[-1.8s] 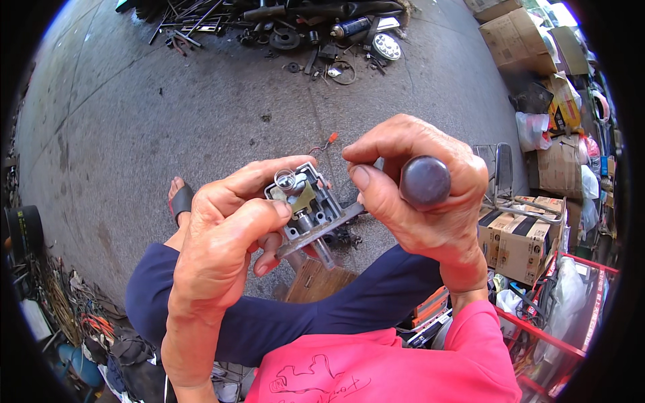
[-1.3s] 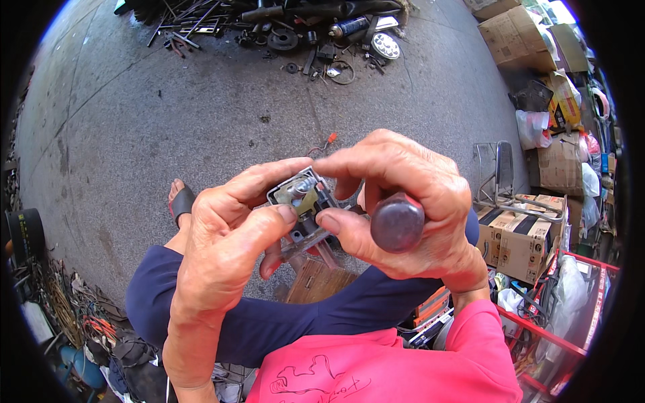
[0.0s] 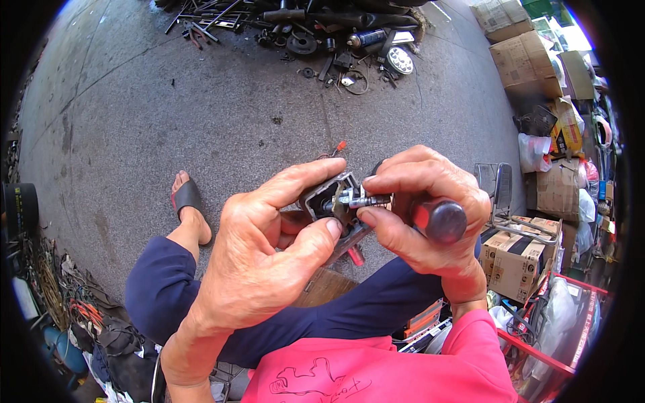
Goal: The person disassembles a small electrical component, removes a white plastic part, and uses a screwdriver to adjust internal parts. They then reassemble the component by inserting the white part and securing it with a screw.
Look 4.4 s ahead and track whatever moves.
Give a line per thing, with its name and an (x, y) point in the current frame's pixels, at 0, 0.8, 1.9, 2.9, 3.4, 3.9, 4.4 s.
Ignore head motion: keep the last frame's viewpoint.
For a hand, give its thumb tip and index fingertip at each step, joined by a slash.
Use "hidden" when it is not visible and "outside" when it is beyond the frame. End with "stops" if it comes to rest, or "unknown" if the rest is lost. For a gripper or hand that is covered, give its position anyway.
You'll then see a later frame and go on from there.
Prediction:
gray metal housing with flange and pin: (333, 210) (335, 229) (347, 227) (357, 238) (355, 237) (351, 240) (348, 243)
red-handled screwdriver: (437, 221) (426, 245) (438, 182) (411, 166) (427, 169) (445, 201) (435, 199)
spring plunger with brass plate: (357, 201) (349, 213) (367, 194) (368, 192) (377, 197) (375, 215) (369, 214)
left hand: (336, 231)/(338, 165) (330, 222)/(342, 179) (322, 234)/(337, 183) (335, 238)/(325, 169) (334, 235)/(329, 177) (348, 248)/(337, 182) (343, 245)/(337, 189)
right hand: (367, 211)/(371, 182) (366, 223)/(364, 197) (371, 197)/(370, 179) (380, 171)/(355, 181) (380, 185)/(364, 184) (372, 228)/(376, 203) (363, 227)/(370, 203)

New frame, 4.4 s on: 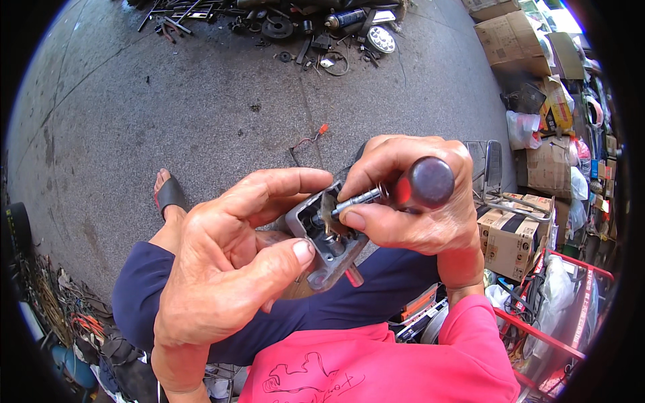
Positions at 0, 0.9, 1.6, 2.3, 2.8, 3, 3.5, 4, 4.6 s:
gray metal housing with flange and pin: (326, 240) (319, 248) (317, 246) (315, 226) (294, 192) (294, 194) (290, 199) (291, 190) (293, 189)
red-handled screwdriver: (423, 184) (398, 238) (388, 248) (416, 210) (364, 255) (362, 242) (361, 245) (376, 252) (370, 262)
spring plunger with brass plate: (349, 206) (340, 223) (336, 225) (318, 202) (281, 170) (281, 173) (268, 186) (302, 209) (311, 216)
left hand: (317, 245)/(311, 179) (306, 237)/(325, 190) (315, 253)/(324, 185) (296, 210)/(308, 172) (255, 189)/(269, 137) (257, 194)/(270, 141) (254, 195)/(262, 140) (266, 216)/(271, 150) (280, 207)/(284, 176)
right hand: (342, 220)/(349, 193) (348, 229)/(335, 216) (344, 234)/(329, 217) (343, 218)/(351, 186) (313, 240)/(333, 231) (313, 241)/(330, 232) (307, 244)/(328, 242) (329, 209)/(320, 191) (319, 227)/(323, 198)

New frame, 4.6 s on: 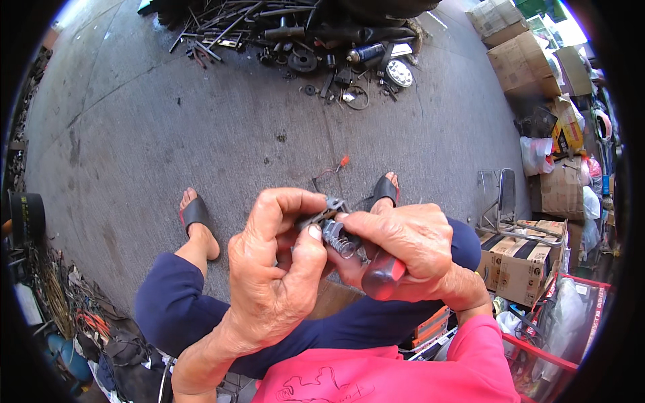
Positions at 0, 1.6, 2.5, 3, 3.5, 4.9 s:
gray metal housing with flange and pin: (322, 214) (327, 216) (325, 242) (328, 243) (315, 219) (314, 217)
red-handled screwdriver: (383, 275) (367, 290) (384, 247) (388, 239) (372, 291) (386, 288)
spring plunger with brass plate: (337, 236) (337, 235) (321, 223) (326, 221) (297, 197) (297, 201)
left hand: (312, 227)/(315, 203) (321, 244)/(306, 200) (313, 235)/(313, 209) (306, 232)/(310, 212) (285, 207)/(283, 186) (297, 216)/(291, 176)
right hand: (341, 246)/(347, 221) (368, 256)/(356, 221) (344, 239)/(345, 225) (347, 237)/(349, 225) (337, 265)/(359, 250) (345, 265)/(338, 217)

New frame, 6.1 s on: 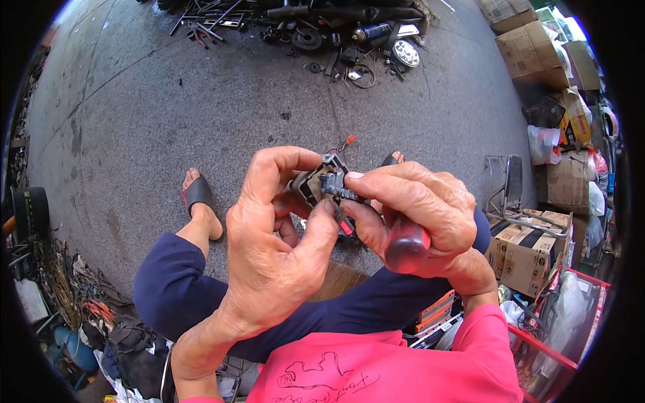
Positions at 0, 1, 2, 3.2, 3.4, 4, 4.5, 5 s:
gray metal housing with flange and pin: (321, 184) (320, 179) (321, 176) (244, 177) (240, 158) (252, 154) (303, 166) (336, 186)
red-handled screwdriver: (406, 245) (414, 239) (416, 241) (314, 224) (309, 211) (424, 150) (511, 129) (506, 124)
spring plunger with brass plate: (334, 186) (342, 191) (342, 188) (222, 157) (219, 139) (213, 118) (281, 133) (324, 157)
white plastic connector cover: hidden (306, 224) (306, 224) (306, 224) (298, 214) (381, 172) (446, 147) (432, 132)
left hand: (326, 203)/(316, 166) (329, 205)/(327, 170) (331, 207)/(313, 163) (196, 180)/(202, 151) (187, 162)/(198, 129) (208, 147)/(209, 113) (271, 159)/(271, 116) (309, 177)/(317, 139)
right hand: (352, 204)/(358, 180) (352, 213)/(360, 188) (354, 204)/(359, 180) (315, 228)/(307, 217) (306, 221)/(305, 211) (377, 190)/(357, 142) (487, 139)/(413, 103) (460, 107)/(417, 108)

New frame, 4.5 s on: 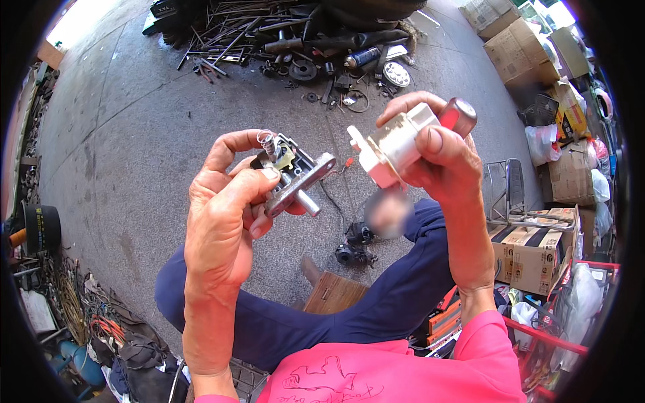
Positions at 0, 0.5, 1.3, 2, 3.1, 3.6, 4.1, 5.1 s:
gray metal housing with flange and pin: (292, 175) (319, 190) (325, 193) (314, 186) (318, 191) (319, 192) (333, 202) (324, 195)
red-handled screwdriver: (455, 121) (445, 118) (439, 122) (416, 141) (404, 150) (401, 144) (424, 129) (436, 123)
spring plunger with brass plate: (274, 151) (308, 168) (318, 172) (303, 163) (303, 166) (299, 171) (322, 178) (314, 172)
white plastic connector cover: (393, 145) (376, 135) (369, 146) (401, 108) (384, 124) (372, 124) (375, 121) (379, 107)
left hand: (267, 170)/(267, 139) (297, 183)/(303, 155) (308, 195)/(309, 160) (275, 161)/(284, 135) (300, 173)/(303, 150) (297, 182)/(293, 154) (310, 192)/(304, 158) (294, 186)/(299, 160)
right hand: (422, 131)/(376, 118) (395, 112)/(375, 121) (391, 119)/(374, 121) (427, 69)/(380, 101) (410, 79)/(363, 122) (397, 91)/(349, 113) (394, 98)/(379, 131) (379, 114)/(386, 81)

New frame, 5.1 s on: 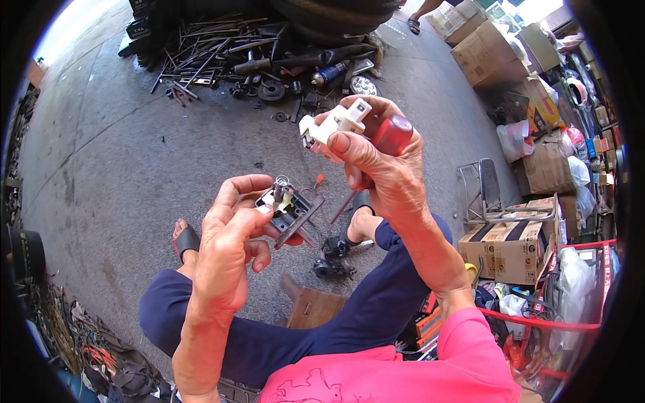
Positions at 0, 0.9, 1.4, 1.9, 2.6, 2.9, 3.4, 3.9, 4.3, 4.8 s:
gray metal housing with flange and pin: (290, 215) (294, 207) (295, 207) (296, 206) (303, 213) (303, 210) (302, 217) (303, 228) (285, 204) (277, 199)
red-handled screwdriver: (391, 137) (392, 143) (397, 141) (402, 146) (395, 171) (394, 153) (386, 147) (365, 189) (359, 211) (349, 248)
spring plunger with brass plate: (279, 193) (284, 192) (288, 192) (286, 193) (303, 196) (301, 193) (295, 197) hidden hidden hidden
white plastic connector cover: (334, 128) (345, 141) (347, 132) (355, 145) (340, 167) (340, 160) (339, 159) (317, 184) (313, 198) (302, 214)
left hand: (261, 208)/(265, 182) (249, 191)/(269, 182) (251, 190)/(271, 181) (250, 190)/(267, 178) (283, 194)/(286, 178) (294, 202)/(293, 178) (292, 207)/(297, 182) (297, 210)/(306, 195) (296, 214)/(276, 184) (280, 221)/(272, 176)
right hand: (334, 135)/(342, 100) (334, 141)/(339, 115) (375, 141)/(344, 111) (376, 121)/(357, 125) (329, 167)/(347, 150) (342, 144)/(342, 149) (344, 140)/(342, 151) (304, 193)/(320, 163) (302, 212)/(312, 176) (294, 239)/(301, 192)

